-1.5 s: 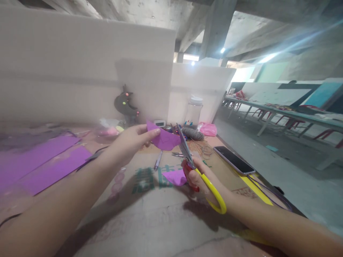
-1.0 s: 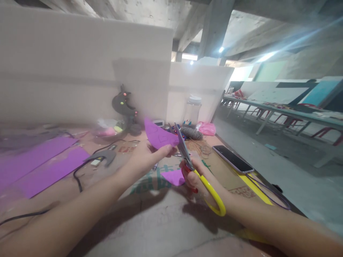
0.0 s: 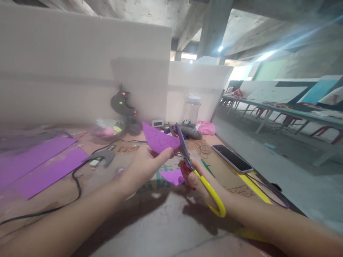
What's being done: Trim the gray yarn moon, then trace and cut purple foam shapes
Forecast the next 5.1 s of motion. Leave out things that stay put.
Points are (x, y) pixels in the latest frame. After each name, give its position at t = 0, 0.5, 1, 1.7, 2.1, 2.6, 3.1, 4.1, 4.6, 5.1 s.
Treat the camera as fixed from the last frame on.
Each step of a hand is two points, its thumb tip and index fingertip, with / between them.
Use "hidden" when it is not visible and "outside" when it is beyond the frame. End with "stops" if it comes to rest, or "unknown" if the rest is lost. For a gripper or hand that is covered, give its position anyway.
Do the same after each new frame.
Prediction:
purple foam piece with traced outlines: (159, 140) (159, 138) (160, 140) (162, 133) (162, 130) (164, 128) (166, 128) (172, 127) (174, 133) (176, 133)
left hand: (174, 149)/(175, 150) (174, 145)/(175, 149) (175, 147)/(177, 148) (172, 143)/(175, 144) (170, 140)/(173, 142) (166, 139)/(168, 143) (165, 140)/(165, 145) (161, 137)/(158, 147) (166, 143)/(160, 156) (167, 145)/(156, 157)

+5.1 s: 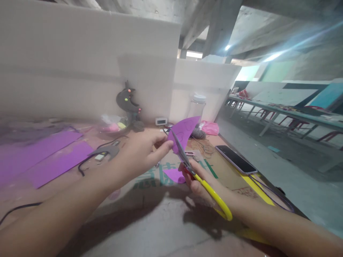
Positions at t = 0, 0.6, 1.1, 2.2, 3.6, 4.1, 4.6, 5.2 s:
purple foam piece with traced outlines: (182, 131) (179, 131) (169, 141) (173, 131) (178, 129) (181, 128) (194, 136) (194, 137)
left hand: (173, 142)/(161, 154) (173, 146)/(166, 156) (182, 154)/(178, 159) (176, 145)/(171, 157) (171, 138)/(165, 150) (179, 145)/(175, 152) (182, 147)/(176, 155) (181, 147)/(177, 155)
right hand: (192, 185)/(179, 173) (193, 183)/(180, 172) (198, 178)/(187, 175) (194, 175)/(185, 170) (189, 176)/(183, 171) unknown

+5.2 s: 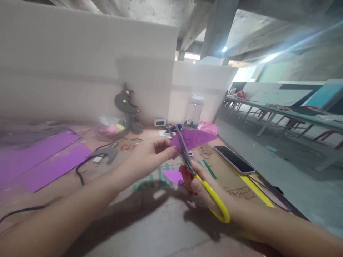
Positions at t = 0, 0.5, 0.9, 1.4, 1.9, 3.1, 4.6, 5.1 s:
purple foam piece with traced outlines: (192, 138) (195, 140) (193, 147) (194, 148) (194, 147) (191, 148) (194, 146) (191, 151)

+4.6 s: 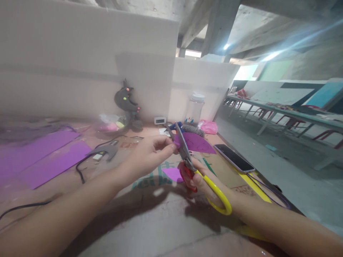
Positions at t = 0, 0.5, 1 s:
purple foam piece with traced outlines: (195, 143) (191, 149) (189, 149)

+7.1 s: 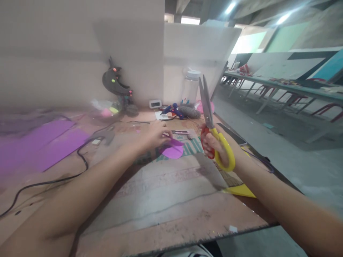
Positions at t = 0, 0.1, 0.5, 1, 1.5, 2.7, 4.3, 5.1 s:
scissors with yellow and red handles: hidden hidden (200, 145) (210, 139) (200, 151) (196, 162) hidden (191, 141)
purple foam piece with traced outlines: (174, 148) (174, 152) (176, 166) (182, 139) (172, 116) (174, 126) (166, 156) (168, 161)
left hand: (171, 140)/(171, 139) (174, 138)/(174, 139) (175, 156)/(182, 155) (174, 144)/(170, 154) (165, 124)/(166, 135) (161, 122)/(148, 143) (155, 164)/(160, 162) (157, 174)/(166, 175)

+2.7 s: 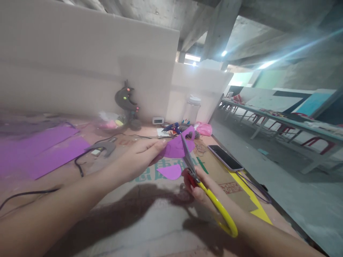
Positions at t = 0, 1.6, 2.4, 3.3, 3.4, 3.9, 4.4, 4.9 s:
scissors with yellow and red handles: (198, 182) hidden (190, 160) stops
purple foam piece with traced outlines: (178, 146) (165, 174) (166, 180) stops
tiny purple foam cutout: (140, 145) (140, 145) (140, 145) (140, 145) (139, 144) (157, 157) (170, 176) (165, 181)
left hand: (168, 141)/(154, 160) (153, 182)/(158, 180) (155, 192)/(163, 194) (142, 146)/(142, 144) (142, 145)/(142, 145) (154, 155)/(157, 157) (170, 175)/(179, 162) (161, 178)/(160, 183)

